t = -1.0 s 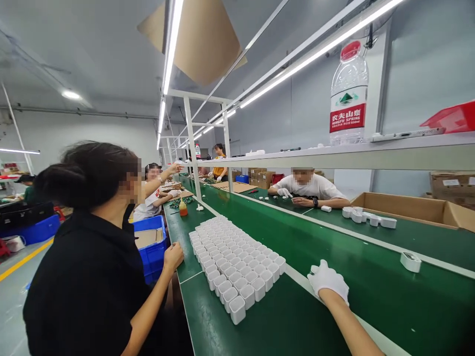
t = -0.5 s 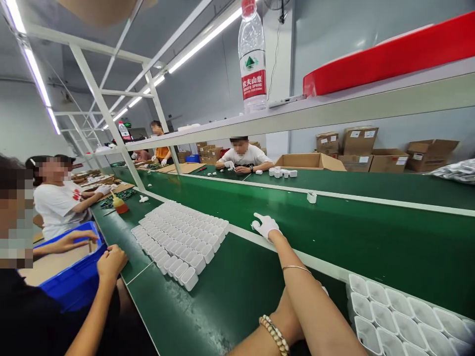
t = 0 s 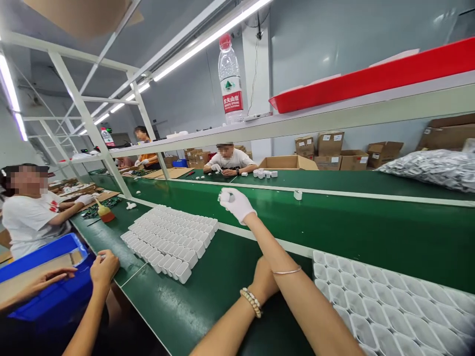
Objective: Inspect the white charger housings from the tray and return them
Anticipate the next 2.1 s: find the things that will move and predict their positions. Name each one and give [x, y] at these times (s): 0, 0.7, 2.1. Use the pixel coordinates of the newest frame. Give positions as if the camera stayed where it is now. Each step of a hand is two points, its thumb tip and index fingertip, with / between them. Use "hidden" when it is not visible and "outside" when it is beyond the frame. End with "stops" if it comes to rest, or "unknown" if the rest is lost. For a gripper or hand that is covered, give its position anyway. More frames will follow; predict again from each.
white charger housing: hidden [291, 297] [302, 315]
white charger insert with circuit board: [225, 198] [311, 304] [308, 312]
right hand: [221, 204]/[222, 194] [315, 313]/[298, 302] [298, 314]/[285, 271]

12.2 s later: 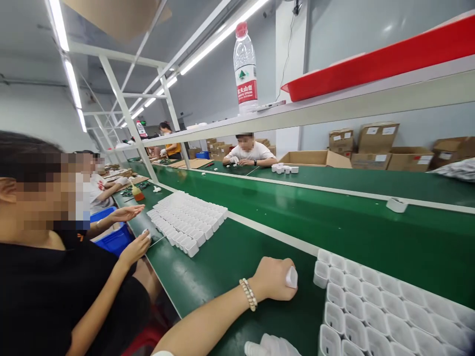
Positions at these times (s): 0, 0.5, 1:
white charger housing: [292, 278] [286, 264] [294, 267]
left hand: [297, 290]/[296, 279] [292, 273]/[290, 264] [310, 285]/[298, 263]

